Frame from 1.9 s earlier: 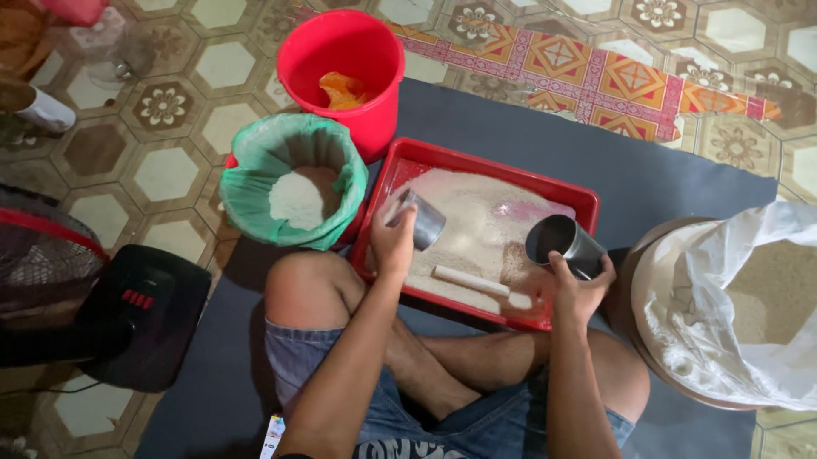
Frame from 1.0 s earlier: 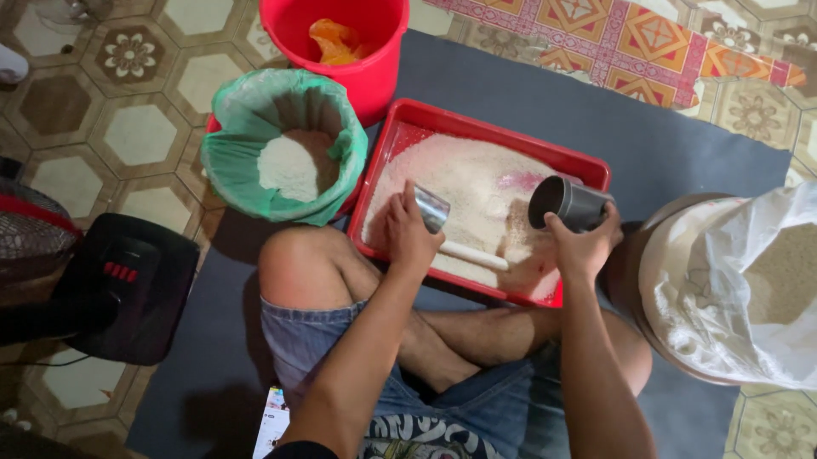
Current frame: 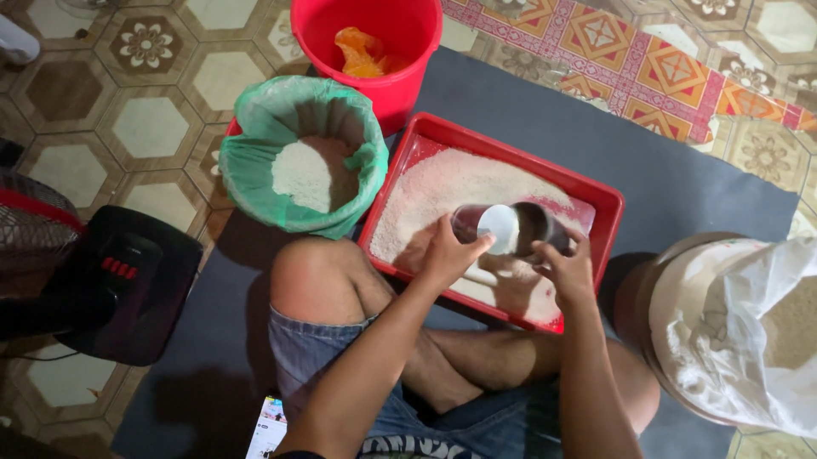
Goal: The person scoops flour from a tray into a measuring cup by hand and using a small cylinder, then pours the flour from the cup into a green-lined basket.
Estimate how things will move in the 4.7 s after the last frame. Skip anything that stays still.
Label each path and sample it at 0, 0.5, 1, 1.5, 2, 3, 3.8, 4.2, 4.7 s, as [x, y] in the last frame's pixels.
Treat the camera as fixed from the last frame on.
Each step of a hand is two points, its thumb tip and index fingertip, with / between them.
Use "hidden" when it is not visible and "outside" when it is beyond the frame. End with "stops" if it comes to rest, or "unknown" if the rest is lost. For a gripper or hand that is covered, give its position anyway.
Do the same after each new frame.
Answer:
small steel measuring cup: [485, 227] [426, 225] [452, 228] [510, 203] [523, 228] [526, 239] stops
large steel mug: [540, 232] [580, 245] [503, 238] [571, 246] [585, 236] [595, 238] stops
short white plastic tube: [475, 274] [475, 274] [475, 274] [475, 274] [475, 274] [468, 278] [484, 267] [482, 256] [479, 258]
left hand: [492, 238]/[454, 216] [440, 245]/[400, 211] [476, 250]/[430, 216] [506, 222]/[507, 214] [507, 251]/[515, 246] [459, 276]/[462, 273] [458, 275]/[472, 258] [462, 273]/[466, 258] [466, 279]/[466, 262]
right hand: [533, 242]/[569, 228] [545, 258]/[609, 239] [474, 259]/[523, 228] [569, 254]/[578, 256] [581, 255]/[598, 258] [562, 256]/[642, 258] [556, 262]/[646, 260] stops

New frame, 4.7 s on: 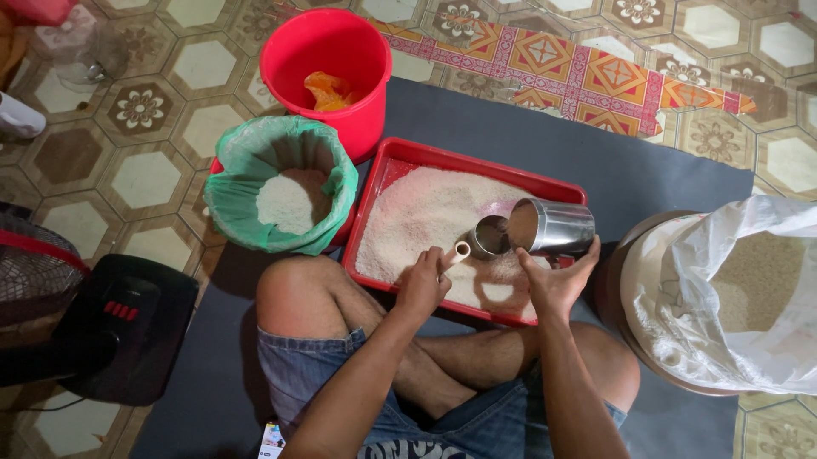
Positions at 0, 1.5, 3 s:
short white plastic tube: [451, 259] [442, 275] [459, 286]
left hand: [442, 280]/[440, 264] [446, 279]/[440, 266] [451, 292]/[454, 275]

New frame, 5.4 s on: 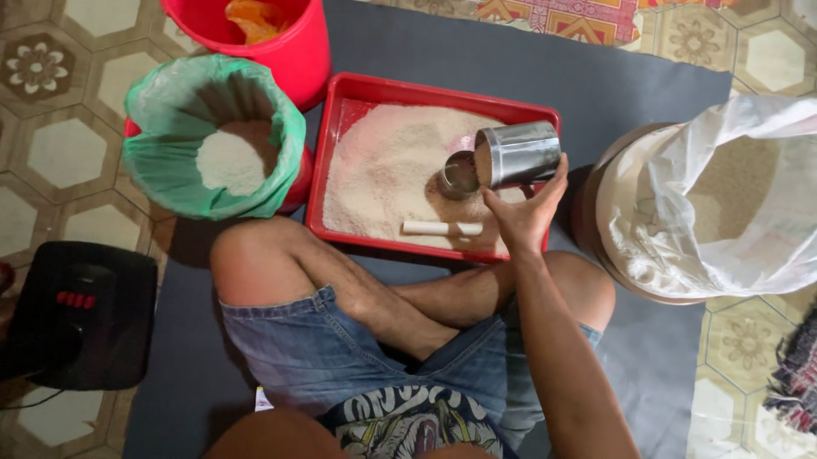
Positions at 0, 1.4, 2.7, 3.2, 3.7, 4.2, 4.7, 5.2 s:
large steel mug: [518, 154] [515, 156] [510, 154] [507, 164] [516, 169] [514, 171] [521, 171] [518, 186]
short white plastic tube: [442, 228] [442, 228] [442, 228] [442, 228] [442, 228] [442, 228] [442, 228] [449, 246]
right hand: [486, 194]/[567, 156] [483, 194]/[563, 157] [481, 194]/[560, 158] [477, 200]/[556, 164] [481, 211]/[564, 172] [485, 214]/[564, 168] [488, 208]/[566, 176] [487, 222]/[558, 176]

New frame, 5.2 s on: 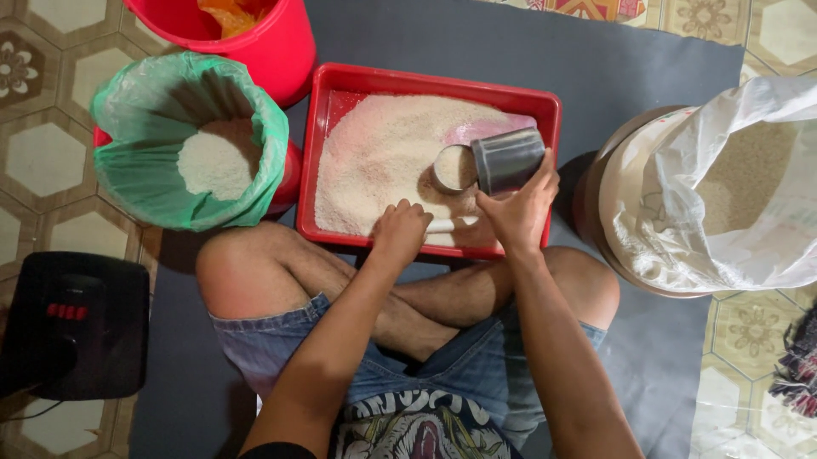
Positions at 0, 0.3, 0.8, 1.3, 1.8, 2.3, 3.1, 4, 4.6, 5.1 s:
large steel mug: [509, 161] [507, 164] [500, 194] [493, 193] [506, 160] [471, 135] [527, 150] [526, 156] stops
short white plastic tube: [439, 226] [416, 218] [369, 185] [369, 185] [376, 180] [376, 177] [452, 181] [421, 160] [434, 154] [445, 193]
left hand: [423, 232]/[428, 223] [397, 213]/[405, 211] [401, 213]/[382, 196] [463, 201]/[459, 191] [365, 192]/[362, 176] [368, 194]/[363, 184] [451, 200]/[446, 181] [420, 186]/[409, 169] [424, 177]/[420, 161] [421, 207]/[432, 190]
right hand: [479, 200]/[551, 149] [475, 201]/[549, 150] [471, 219]/[534, 190] [462, 210]/[522, 194] [471, 195]/[550, 149] [458, 187]/[506, 124] [487, 185]/[575, 152] [488, 186]/[571, 159] stops

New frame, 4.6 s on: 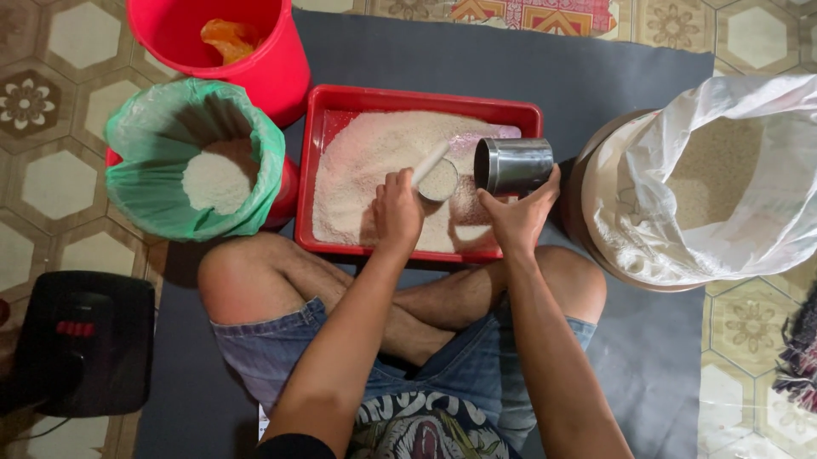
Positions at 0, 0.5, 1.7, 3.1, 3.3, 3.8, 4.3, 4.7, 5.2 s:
small steel measuring cup: [437, 181] [437, 181] [414, 165] [201, 138] [202, 137] [214, 146] [214, 143] [208, 129] [333, 136]
short white plastic tube: [425, 168] [437, 206] [413, 236] stops
left hand: [416, 190]/[412, 175] [415, 219]/[425, 203] [425, 182]/[382, 143] [135, 133]/[151, 135] [130, 130]/[157, 133] [161, 132]/[122, 140] [174, 136]/[119, 149] [167, 122]/[134, 133] [306, 125]/[276, 124]

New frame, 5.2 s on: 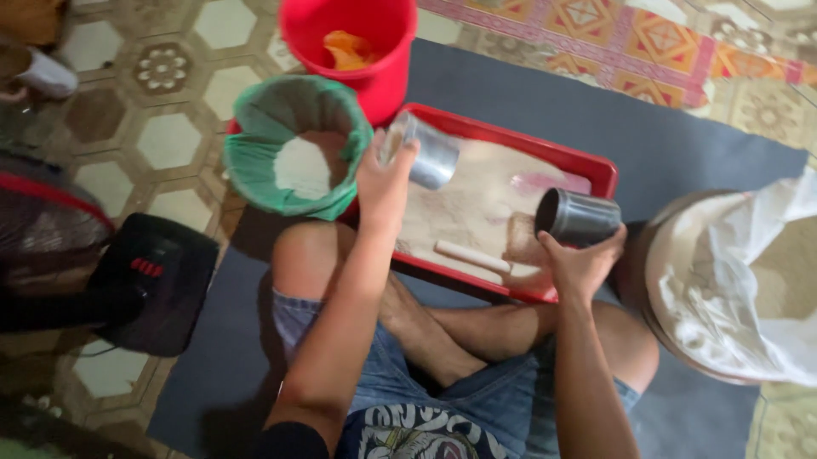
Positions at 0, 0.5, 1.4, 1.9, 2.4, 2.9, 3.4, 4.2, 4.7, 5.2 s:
small steel measuring cup: [423, 152] [438, 216] [466, 212] [423, 210] [451, 215] [490, 196] [492, 207] [506, 211] stops
large steel mug: [580, 218] [582, 204] [507, 197] [577, 214] [502, 212] [566, 234] [563, 210] [577, 198] [576, 202] [571, 203]
left hand: [418, 136]/[385, 130] [436, 202]/[424, 206] [471, 223]/[430, 198] [442, 226]/[394, 192] [468, 232]/[422, 191] [496, 220]/[483, 182] [487, 237]/[497, 219] [466, 253]/[470, 256] [462, 254]/[462, 255] [463, 260]/[464, 256]
right hand: [543, 243]/[621, 226] [545, 224]/[627, 206] [495, 220]/[527, 188] [546, 232]/[618, 214] [473, 235]/[531, 208] [552, 266]/[569, 243] [552, 225]/[576, 226] [544, 230]/[625, 214] [543, 233]/[627, 217] [537, 233]/[618, 213]

